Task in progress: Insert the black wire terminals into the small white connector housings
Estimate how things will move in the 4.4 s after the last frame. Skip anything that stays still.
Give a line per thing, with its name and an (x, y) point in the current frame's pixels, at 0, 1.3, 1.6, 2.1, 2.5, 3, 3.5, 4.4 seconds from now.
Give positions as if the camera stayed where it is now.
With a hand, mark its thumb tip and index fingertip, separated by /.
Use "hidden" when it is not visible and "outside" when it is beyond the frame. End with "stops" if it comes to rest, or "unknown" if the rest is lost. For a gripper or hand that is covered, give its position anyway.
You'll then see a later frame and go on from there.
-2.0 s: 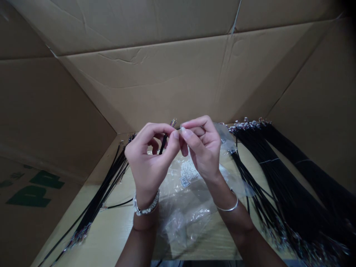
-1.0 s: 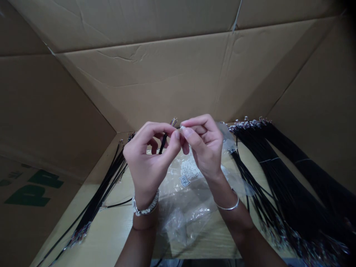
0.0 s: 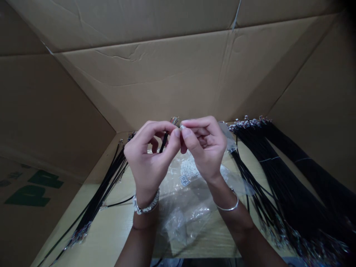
small white connector housing: (182, 128) (186, 127) (188, 128) (189, 128) (187, 123) stops
left hand: (179, 130)/(177, 132) (184, 131)/(181, 131) (183, 130)/(185, 132) (186, 131)/(187, 133) (184, 127)/(185, 127) (182, 128)/(182, 127) stops
right hand: (181, 131)/(183, 127) (185, 131)/(188, 125) (187, 131)/(189, 125) (189, 132)/(192, 126) (185, 126)/(190, 122) (183, 128)/(187, 123) (183, 130)/(188, 121) (184, 128)/(189, 121)

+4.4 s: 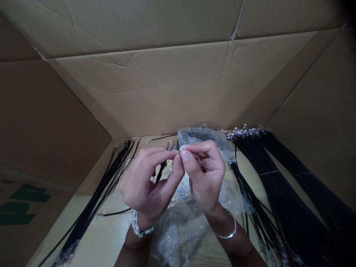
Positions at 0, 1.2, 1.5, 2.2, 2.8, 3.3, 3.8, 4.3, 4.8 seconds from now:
right hand: (179, 154)/(185, 149) (184, 151)/(189, 149) (185, 151)/(189, 149) (185, 146)/(187, 146) stops

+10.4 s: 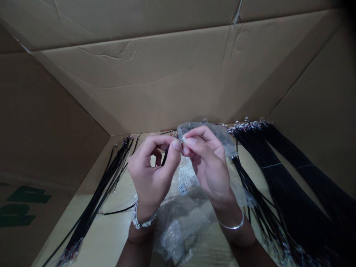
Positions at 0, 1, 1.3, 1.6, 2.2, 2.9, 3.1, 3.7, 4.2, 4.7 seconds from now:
small white connector housing: (184, 139) (184, 139) (184, 140) (184, 142) (184, 143) (190, 148) hidden hidden hidden hidden
left hand: (178, 142)/(177, 146) (176, 141)/(176, 145) (175, 141)/(176, 145) (178, 141)/(180, 148) (176, 142)/(179, 151) (186, 150)/(186, 154) (186, 150)/(187, 153) (184, 148)/(186, 150) (182, 145)/(184, 145) (210, 148)/(196, 140)
right hand: (184, 138)/(188, 139) (185, 138)/(188, 136) (184, 139)/(189, 138) (181, 142)/(186, 138) (181, 147)/(180, 137) (188, 145)/(187, 144) (190, 146)/(189, 145) (193, 145)/(189, 143) (190, 153)/(181, 143) (195, 150)/(188, 147)

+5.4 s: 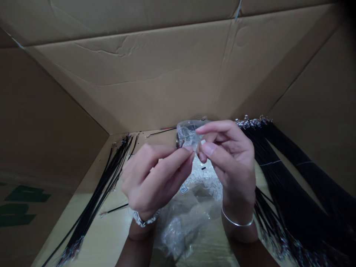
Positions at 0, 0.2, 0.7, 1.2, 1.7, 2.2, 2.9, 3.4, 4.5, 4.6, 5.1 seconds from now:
bunch of black wires with metal terminals: (172, 151) (172, 152) (172, 157) (171, 158) (169, 165) (168, 166) (168, 166) (167, 166) (159, 165) stops
small white connector housing: (203, 142) (206, 147) (201, 149) (196, 151) (194, 150) (195, 151) (193, 150) (193, 151) (187, 150) stops
left hand: (184, 148)/(189, 151) (184, 152)/(187, 154) (181, 154)/(189, 160) (187, 153)/(187, 153) (186, 148)/(191, 151) (183, 147)/(193, 152) (183, 148)/(193, 153) (182, 147)/(192, 152) (185, 153)/(183, 157) stops
right hand: (201, 146)/(200, 133) (201, 153)/(204, 143) (194, 161)/(196, 152) (193, 157)/(194, 139) (192, 158)/(195, 145) (194, 159)/(198, 146) (192, 158)/(195, 146) (191, 161)/(194, 147) (186, 156)/(187, 147) stops

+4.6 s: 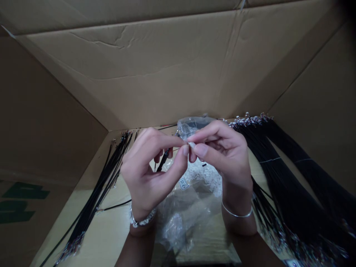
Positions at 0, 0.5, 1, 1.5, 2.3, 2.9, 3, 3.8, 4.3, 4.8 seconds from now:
left hand: (188, 147)/(189, 153) (187, 146)/(188, 152) (188, 147)/(189, 150) (189, 146)/(188, 149) (189, 147)/(188, 149) (188, 148)/(188, 150) (188, 147)/(188, 149) (187, 144)/(186, 144) (187, 144)/(190, 146) (184, 142)/(189, 144)

